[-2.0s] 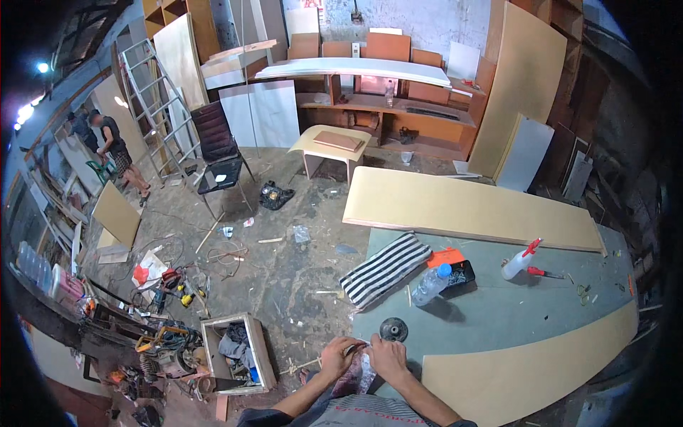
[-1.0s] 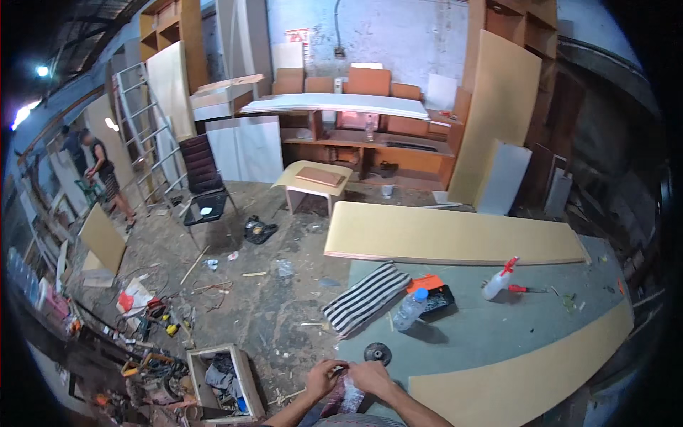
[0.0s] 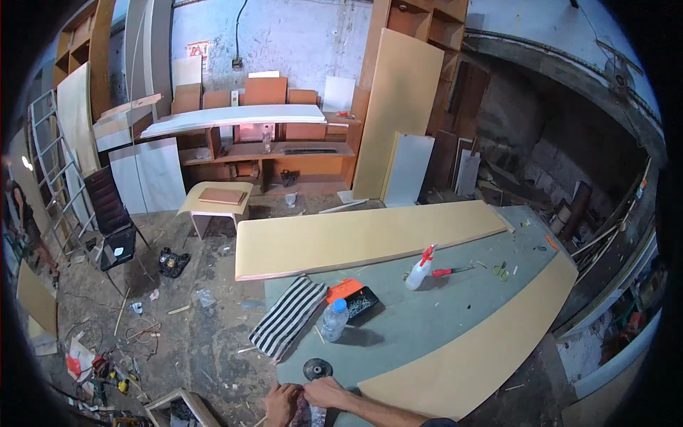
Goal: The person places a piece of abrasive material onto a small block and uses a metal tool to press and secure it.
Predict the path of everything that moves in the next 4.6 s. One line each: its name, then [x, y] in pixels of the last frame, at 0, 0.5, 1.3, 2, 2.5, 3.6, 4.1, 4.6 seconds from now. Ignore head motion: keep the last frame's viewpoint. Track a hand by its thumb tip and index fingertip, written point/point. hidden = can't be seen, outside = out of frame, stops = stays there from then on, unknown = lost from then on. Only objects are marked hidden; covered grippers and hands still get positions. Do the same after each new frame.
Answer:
thin metal cutter blade: hidden hidden [339, 392] [339, 392] [330, 387] [313, 394] stops
left hand: [299, 393]/[300, 390] [302, 395]/[300, 390] [296, 406]/[300, 402] [296, 402]/[301, 393] [296, 407]/[299, 400] [306, 410]/[306, 407] [308, 413]/[310, 407] [309, 416]/[310, 409]
right hand: [306, 393]/[314, 393] [309, 400]/[313, 394] [310, 411]/[312, 405] [306, 407]/[310, 402] [339, 389]/[342, 385] [326, 396]/[309, 390] [339, 396]/[322, 394] [333, 398]/[310, 392]

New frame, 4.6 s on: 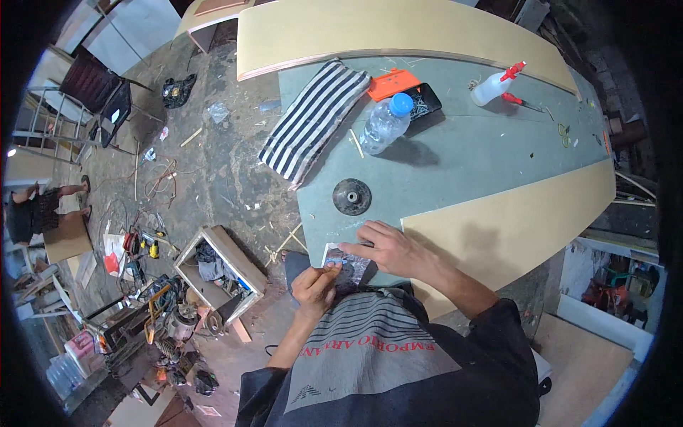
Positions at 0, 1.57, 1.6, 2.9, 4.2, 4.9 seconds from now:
thin metal cutter blade: [344, 249] [334, 230] [335, 230] [357, 256] [343, 252] [361, 201]
maroon rectangular sanding block: [347, 267] [339, 262] [339, 262] [352, 264] [347, 264] [354, 254]
left hand: [335, 273]/[337, 266] [319, 245]/[335, 266] [321, 247]/[336, 265] [339, 264]/[336, 281] [334, 266]/[330, 285] [340, 254]/[336, 272]
right hand: [369, 253]/[340, 246] [352, 232]/[348, 227] [353, 233]/[348, 228] [391, 277]/[371, 262] [361, 268]/[345, 250] [374, 211]/[366, 203]

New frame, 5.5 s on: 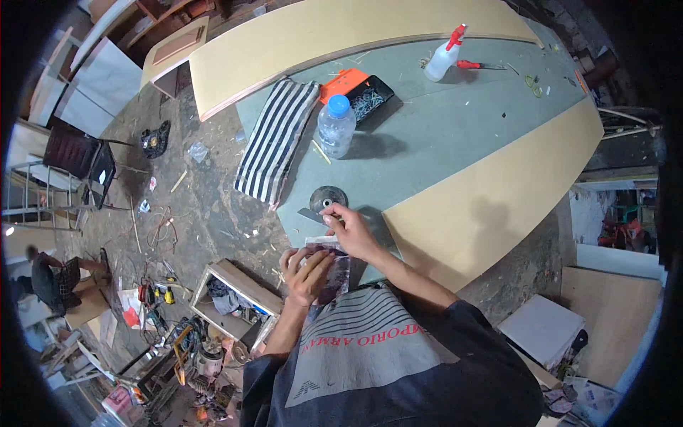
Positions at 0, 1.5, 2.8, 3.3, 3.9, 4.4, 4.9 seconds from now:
thin metal cutter blade: [315, 216] hidden [327, 259] [327, 251] [325, 261] [326, 255] [325, 261]
maroon rectangular sanding block: [332, 267] [326, 264] [329, 251] [323, 252] [328, 250] stops
left hand: [330, 263]/[330, 253] [357, 283]/[340, 288] [343, 285]/[330, 292] [336, 282]/[328, 291] [339, 280]/[330, 291] stops
right hand: [325, 219]/[322, 215] [326, 209]/[327, 206] [343, 262]/[325, 257] [348, 253]/[330, 250] [341, 264]/[325, 259] [341, 261]/[325, 254] [336, 266]/[323, 260]

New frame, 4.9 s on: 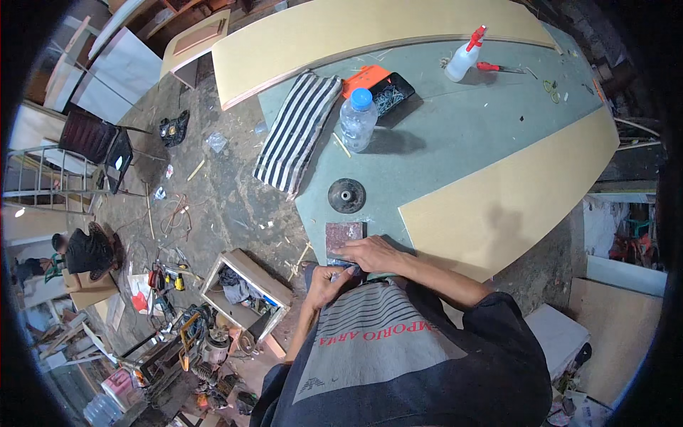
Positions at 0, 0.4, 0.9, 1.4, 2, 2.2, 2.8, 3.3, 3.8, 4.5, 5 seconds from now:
black round backing disc: [346, 195] [346, 195] [346, 195] [346, 195] [346, 195] [346, 195] [342, 194] [328, 238] [329, 241] [351, 205] [373, 199]
thin metal cutter blade: [339, 253] [349, 251] [339, 253] [345, 245] [349, 247] [377, 221] [370, 229] stops
maroon rectangular sanding block: [344, 242] [351, 244] [348, 242] [346, 245] [344, 244] [336, 243] [331, 257] [336, 269] [336, 268] [331, 255] [333, 255]
glossy translucent abrasive sheet: [341, 264] [346, 264] [343, 264] [344, 266] [342, 264] [342, 265] [329, 252] [334, 266] [335, 264] [329, 252] [330, 254]
left hand: [351, 270]/[346, 281] [354, 273]/[347, 283] [352, 270]/[344, 283] [353, 271]/[344, 284] [354, 271]/[345, 282] [348, 266]/[329, 271] [313, 243]/[303, 230] [307, 235]/[303, 219] [315, 236]/[303, 215] [313, 241]/[300, 219] [314, 239]/[309, 241]
right hand: [350, 258]/[337, 252] [368, 256]/[354, 252] [347, 255]/[336, 249] [360, 252]/[345, 246] [359, 252]/[349, 243] [381, 229]/[375, 216] [343, 202]/[349, 170] [328, 254]/[327, 217] [326, 257]/[326, 218] [344, 222]/[356, 186] [377, 241]/[382, 232]

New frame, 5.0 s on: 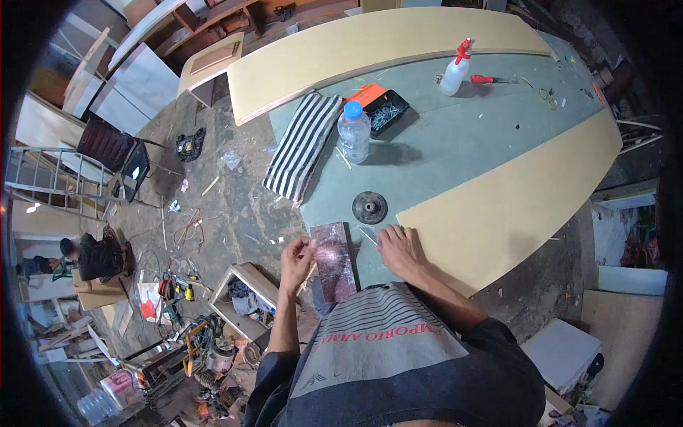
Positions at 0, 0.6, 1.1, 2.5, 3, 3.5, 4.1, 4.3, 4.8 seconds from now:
thin metal cutter blade: [369, 236] [369, 236] [369, 235] hidden hidden hidden [394, 253] [395, 245] [376, 235]
maroon rectangular sanding block: [334, 260] [335, 261] [334, 251] [345, 250] [347, 257] [345, 254] [344, 250] [345, 247] [335, 244]
glossy translucent abrasive sheet: [332, 259] [334, 268] [331, 248] [352, 273] [347, 288] [345, 281] [337, 265] [339, 248] [330, 243]
left hand: [316, 244]/[312, 247] [335, 267]/[328, 248] [315, 241]/[311, 231] [352, 257]/[343, 274] [359, 304]/[346, 314] [355, 291]/[336, 287] [330, 253]/[324, 248] [328, 243]/[321, 241] [313, 241]/[305, 238]
right hand: [377, 249]/[382, 240] [380, 247]/[381, 235] [381, 245]/[377, 235] [320, 217]/[325, 213] [319, 215]/[323, 211] [314, 216]/[319, 211] [390, 250]/[391, 248] [392, 246]/[393, 240] [386, 242]/[384, 232]

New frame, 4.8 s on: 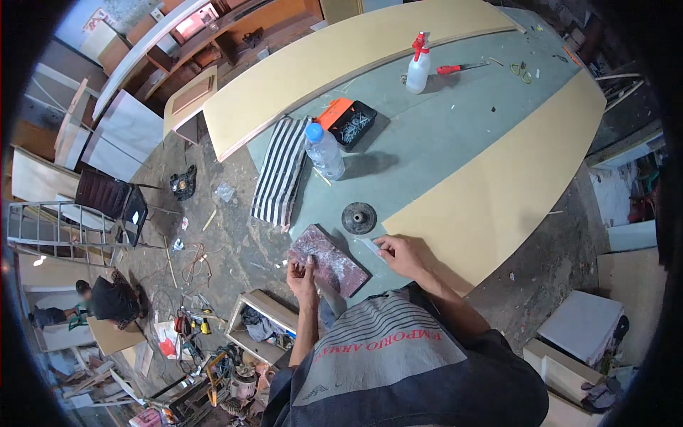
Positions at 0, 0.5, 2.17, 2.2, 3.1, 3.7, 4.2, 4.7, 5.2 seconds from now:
thin metal cutter blade: [369, 246] [356, 254] [345, 253] [346, 253] [340, 224] [361, 230] [377, 235] stops
maroon rectangular sanding block: [331, 260] [337, 266] [339, 268] [339, 268] [335, 268] [340, 262] [350, 269] [337, 278] [343, 283]
glossy translucent abrasive sheet: [326, 259] [323, 249] [334, 262] [334, 262] [323, 247] [345, 287] [346, 296] [337, 328] [345, 378]
left hand: [308, 260]/[300, 258] [322, 245]/[311, 240] [324, 231]/[312, 236] [324, 231]/[312, 236] [336, 265]/[342, 256] [335, 285]/[342, 292] [313, 308]/[334, 306] [303, 348]/[325, 356] [303, 391]/[322, 389]
right hand: [379, 251]/[376, 241] [366, 253]/[361, 247] [352, 253]/[349, 250] [352, 253]/[349, 250] [334, 230]/[333, 221] [302, 253]/[306, 243] [316, 255]/[314, 231] [306, 261]/[304, 238] [309, 264]/[304, 244]

